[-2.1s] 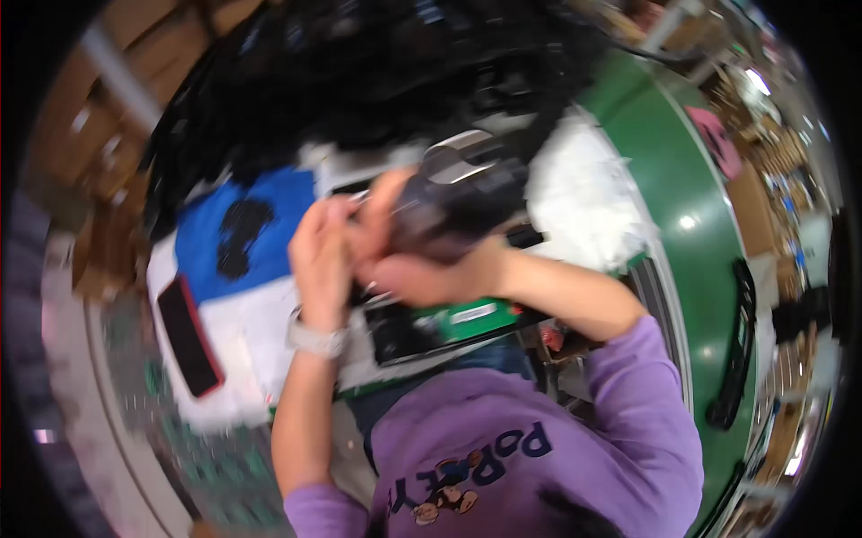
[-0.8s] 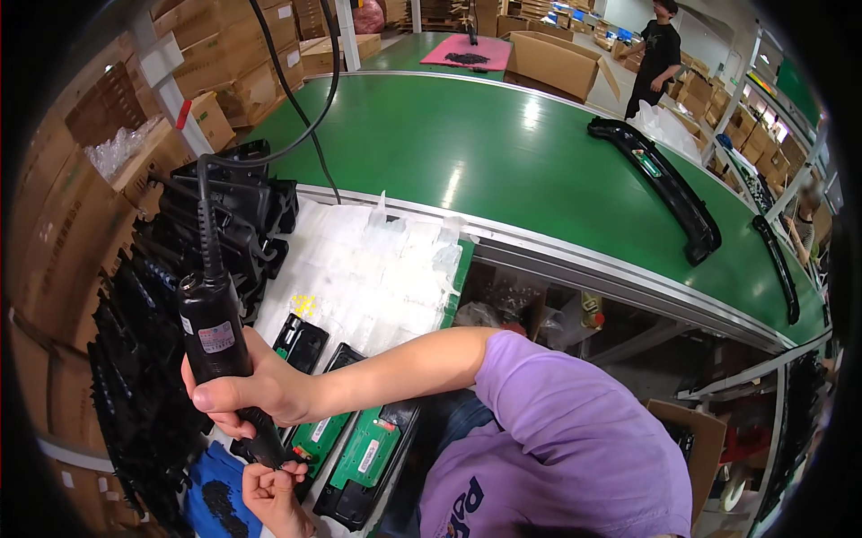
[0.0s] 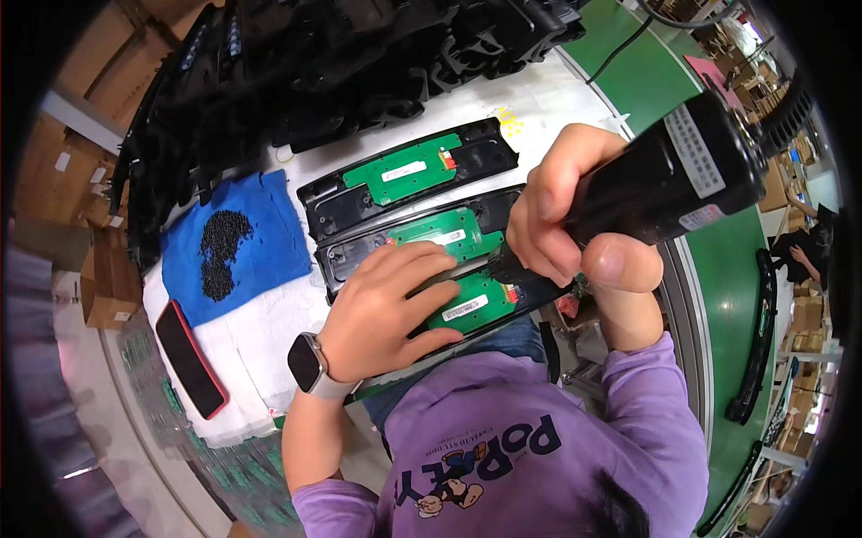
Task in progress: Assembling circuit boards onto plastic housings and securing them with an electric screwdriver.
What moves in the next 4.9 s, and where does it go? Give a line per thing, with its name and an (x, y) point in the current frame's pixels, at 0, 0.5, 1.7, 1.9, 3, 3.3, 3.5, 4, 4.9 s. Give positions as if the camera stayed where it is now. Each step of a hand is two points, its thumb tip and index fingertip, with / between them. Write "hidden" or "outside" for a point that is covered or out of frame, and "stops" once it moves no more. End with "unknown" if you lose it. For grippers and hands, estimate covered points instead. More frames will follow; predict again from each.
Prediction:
black corded electric screwdriver: (633, 191) (593, 211) (730, 380) (719, 399) (618, 186) (560, 40) (578, 86) (585, 101) (518, 107)
black plastic housing with green circuit board: (465, 307) (456, 311) (456, 255) (459, 246) (444, 260) stops
black plastic housing with green circuit board: (428, 239) (428, 239) (424, 207) (411, 203) stops
left hand: (453, 334)/(452, 289) (458, 337)/(451, 300) (445, 302)/(435, 264) (449, 290)/(443, 247) (194, 253)/(191, 254) (216, 219)/(233, 219) (313, 212)/(325, 217) (361, 237)/(364, 240) (319, 224)/(336, 210)
right hand: (598, 257)/(553, 201) (501, 278)/(509, 229) (714, 482)/(661, 478) (729, 473)/(676, 474) (681, 270)/(604, 212) (528, 38)/(453, 37) (547, 102)/(484, 73) (574, 95)/(523, 71) (506, 118)/(451, 96)

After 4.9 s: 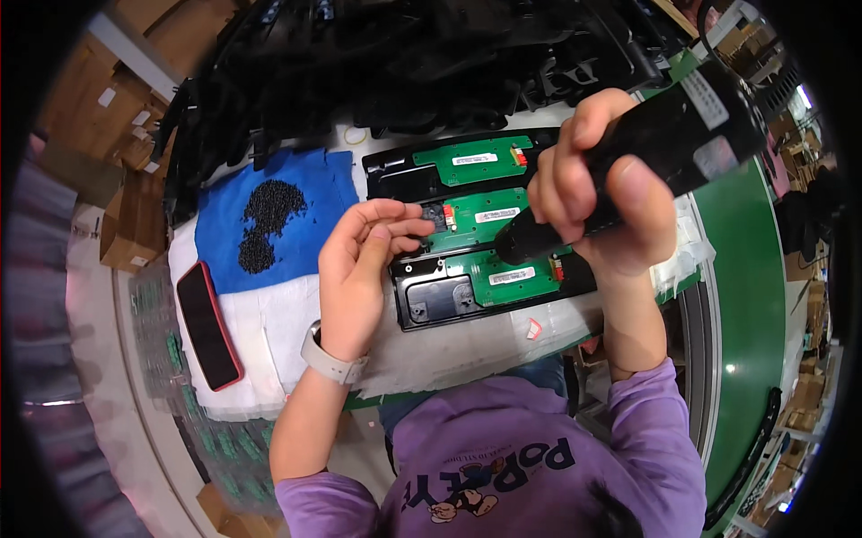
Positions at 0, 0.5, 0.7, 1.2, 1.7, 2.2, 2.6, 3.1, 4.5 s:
black corded electric screwdriver: (640, 159) (617, 138) (615, 130) (545, 121) (647, 178) (643, 188) (641, 189) (638, 155) (638, 195)
left hand: (386, 218)/(406, 207) (401, 217)/(429, 232) (424, 228)/(440, 241) (424, 226)/(435, 231) (435, 238)/(436, 238) (454, 263)/(446, 258) (457, 274)/(457, 267) (413, 231)/(437, 228) (457, 268)/(452, 262)
right hand: (631, 167)/(574, 127) (570, 147)/(543, 115) (551, 149)/(530, 124) (467, 155)/(479, 151) (735, 171)/(660, 108) (745, 173)/(679, 112) (736, 175)/(661, 118) (574, 189)/(544, 145) (741, 178)/(685, 127)

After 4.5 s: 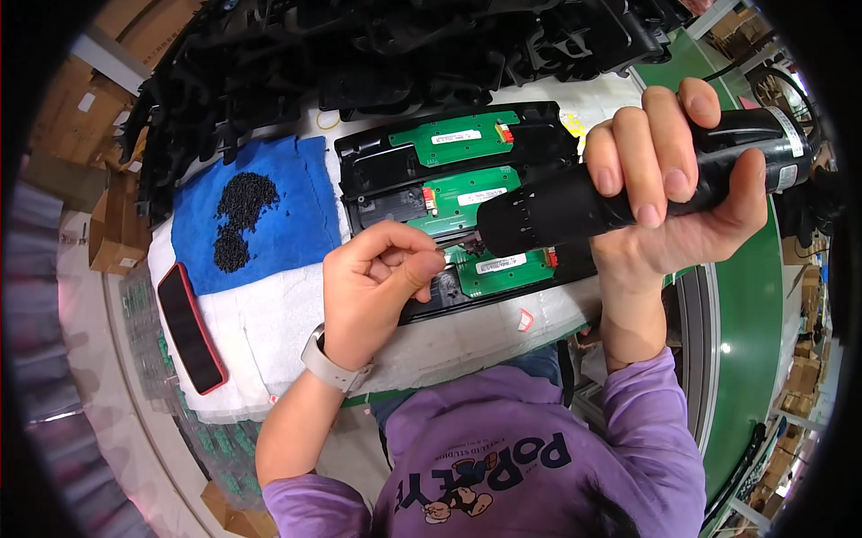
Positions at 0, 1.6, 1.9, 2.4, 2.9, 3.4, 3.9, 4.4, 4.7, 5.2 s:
black corded electric screwdriver: (646, 182) (620, 234) (632, 202) (642, 191) (641, 194) (640, 191) (638, 189) (715, 149) (664, 121) (643, 133)
left hand: (438, 259)/(433, 252) (421, 242)/(422, 239) (449, 265)/(434, 247) (436, 257)/(440, 262) (453, 270)/(448, 266) (457, 277)/(453, 273) (456, 275)/(454, 270) (297, 192)/(266, 175) (249, 206)/(236, 199) (253, 191)/(247, 195)
right hand: (763, 169)/(704, 104) (494, 383)/(514, 265) (607, 290)/(551, 199) (764, 174)/(706, 118) (761, 181)/(706, 115) (747, 160)/(692, 102) (746, 150)/(690, 93) (693, 165)/(633, 114) (604, 138)/(580, 116) (579, 183)/(568, 152)

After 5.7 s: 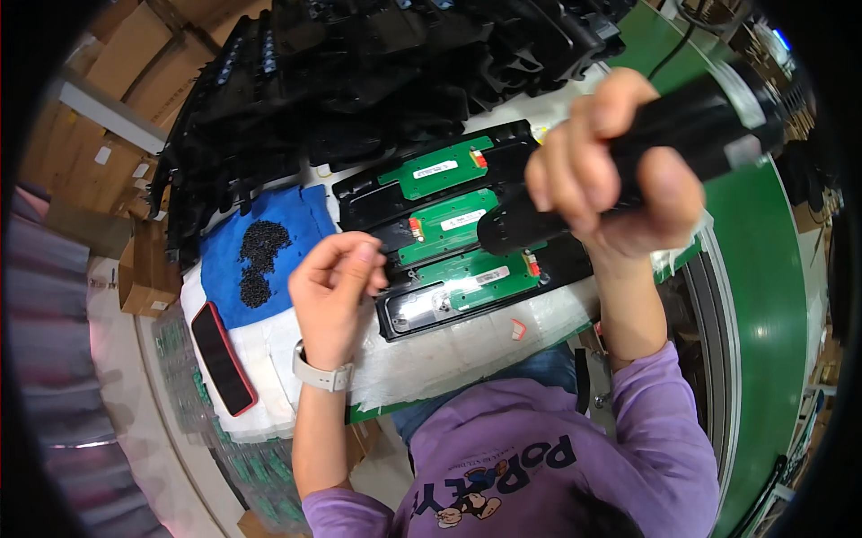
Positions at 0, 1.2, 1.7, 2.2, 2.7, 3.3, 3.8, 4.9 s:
black corded electric screwdriver: (633, 161) (608, 177) (588, 191) (581, 172) (637, 168) (618, 167) (615, 164) (633, 116)
left hand: (367, 247)/(374, 244) (423, 277)/(428, 271) (418, 272)/(424, 261) (412, 265)/(412, 251) (423, 302)/(418, 289) (409, 284)/(399, 272) (408, 281)/(401, 272) (260, 258)/(253, 262)
right hand: (672, 171)/(596, 109) (667, 152)/(579, 117) (479, 277)/(502, 235) (518, 248)/(491, 203) (621, 171)/(573, 142) (597, 145)/(569, 130) (594, 144)/(567, 128) (591, 122)/(577, 126)

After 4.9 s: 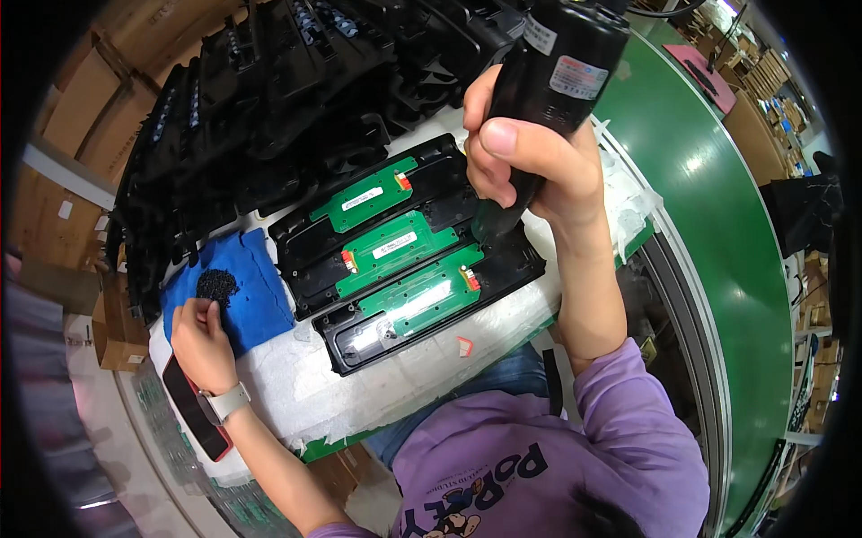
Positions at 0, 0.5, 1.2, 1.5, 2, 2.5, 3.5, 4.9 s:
black corded electric screwdriver: (536, 114) (523, 112) (557, 126) (519, 193) (501, 208) (515, 190) (539, 193) (442, 207)
left hand: (215, 307)/(208, 311) (204, 294)/(200, 303) (263, 281)/(281, 285) (354, 305)/(362, 303) (367, 312)/(372, 308) (374, 313)/(384, 307) (337, 295)/(356, 284) (338, 313)/(344, 308)
right hand: (487, 132)/(478, 138) (473, 137)/(473, 141) (520, 151)/(490, 133) (608, 129)/(536, 101) (582, 153)/(504, 130) (553, 127)/(492, 120) (465, 278)/(460, 237) (532, 95)/(422, 82)

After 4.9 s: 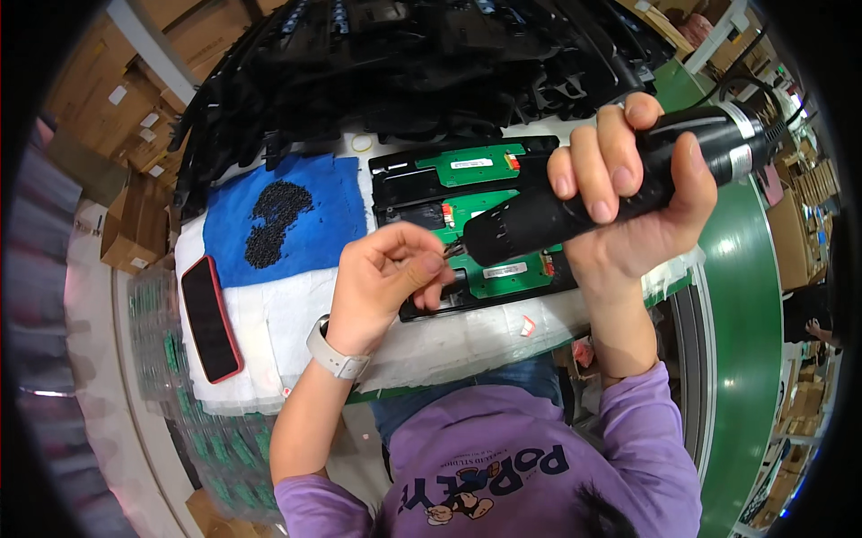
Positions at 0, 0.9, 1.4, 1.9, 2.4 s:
black corded electric screwdriver: (620, 182) (516, 149) (485, 170) (641, 186) (629, 217)
left hand: (437, 255)/(441, 253) (356, 208)/(370, 201) (382, 212)/(397, 211) (262, 220)/(265, 216) (448, 309)/(436, 227)
right hand: (693, 137)/(649, 99) (455, 169)/(455, 157) (401, 232)/(421, 195) (621, 215)/(639, 191) (633, 232)/(643, 205)

